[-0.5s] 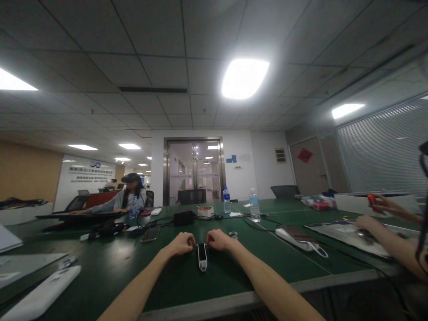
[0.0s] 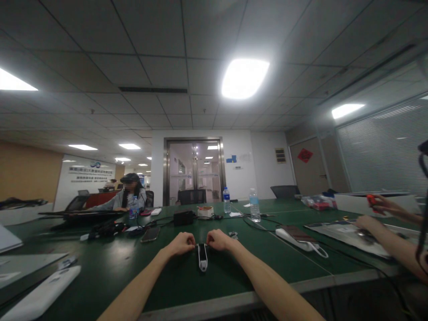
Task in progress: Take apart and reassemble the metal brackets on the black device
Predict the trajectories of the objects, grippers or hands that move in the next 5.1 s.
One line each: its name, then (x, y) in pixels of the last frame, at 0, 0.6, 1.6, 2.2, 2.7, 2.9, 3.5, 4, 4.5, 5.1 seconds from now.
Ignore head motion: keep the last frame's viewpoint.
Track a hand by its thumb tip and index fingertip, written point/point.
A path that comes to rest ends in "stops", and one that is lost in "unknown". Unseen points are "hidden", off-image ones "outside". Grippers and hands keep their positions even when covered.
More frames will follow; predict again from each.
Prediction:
right hand: (212, 244)/(208, 246) (212, 245)/(208, 246) (211, 248)/(207, 247) (210, 250)/(208, 249) (225, 229)/(223, 230) (235, 222)/(232, 222) (237, 220)/(235, 221) (229, 228)/(226, 228) (219, 241)/(214, 240) (212, 248)/(210, 248)

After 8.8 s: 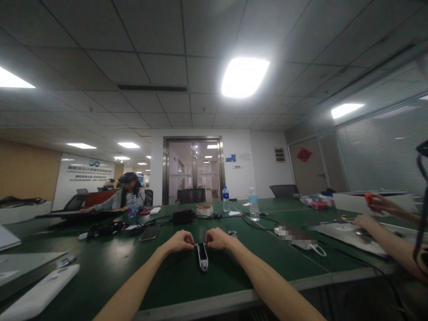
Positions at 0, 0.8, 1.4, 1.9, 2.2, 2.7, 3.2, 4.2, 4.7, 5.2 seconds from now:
right hand: (211, 246)/(207, 245) (210, 245)/(206, 245) (210, 250)/(207, 247) (211, 246)/(207, 246) (213, 242)/(211, 243) (226, 232)/(222, 232) (230, 236)/(224, 234) (226, 241)/(221, 240) (223, 244)/(219, 242) (220, 244)/(219, 243)

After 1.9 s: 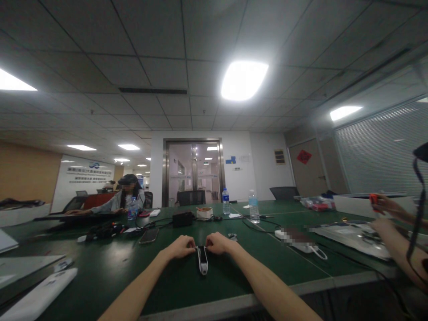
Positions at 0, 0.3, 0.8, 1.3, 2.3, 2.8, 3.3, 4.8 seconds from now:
right hand: (210, 249)/(207, 249) (213, 245)/(211, 246) (226, 235)/(222, 235) (230, 239)/(224, 237) (226, 244)/(221, 243) (223, 247)/(219, 245) (220, 247)/(219, 246) (216, 251)/(214, 249)

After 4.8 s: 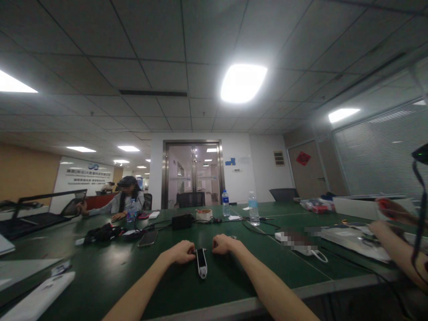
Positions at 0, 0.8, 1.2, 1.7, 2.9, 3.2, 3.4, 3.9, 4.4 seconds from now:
right hand: (216, 254)/(214, 252) (215, 254)/(214, 252) (215, 254)/(214, 252) (215, 255)/(213, 252) (216, 253)/(213, 253) (217, 250)/(213, 250) (215, 250)/(210, 250) (216, 250)/(212, 252) (207, 254)/(205, 252)

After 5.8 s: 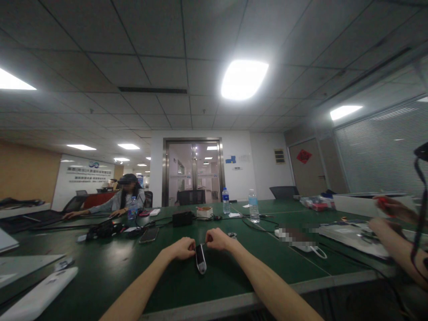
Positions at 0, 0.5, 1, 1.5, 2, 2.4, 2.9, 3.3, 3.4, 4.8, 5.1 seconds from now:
right hand: (210, 245)/(206, 244) (210, 244)/(206, 244) (211, 244)/(208, 245) (211, 246)/(207, 246) (209, 247)/(206, 245) (210, 252)/(205, 248) (209, 255)/(204, 249) stops

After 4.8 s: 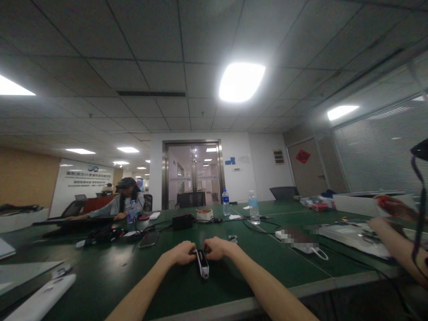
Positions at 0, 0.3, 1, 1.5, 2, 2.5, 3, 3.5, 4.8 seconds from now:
left hand: (195, 258)/(193, 256) (195, 257)/(193, 256) (195, 257)/(193, 256) (195, 257)/(193, 256) (194, 257)/(193, 256) (195, 257)/(194, 256) (194, 257)/(194, 256) (193, 258)/(193, 256) (196, 244)/(196, 244)
right hand: (208, 259)/(205, 253) (208, 260)/(204, 253) (207, 259)/(204, 252) (208, 258)/(205, 252) (217, 247)/(210, 244) (227, 243)/(221, 240) (220, 250)/(215, 250) (221, 248)/(217, 249) (203, 239)/(202, 241)

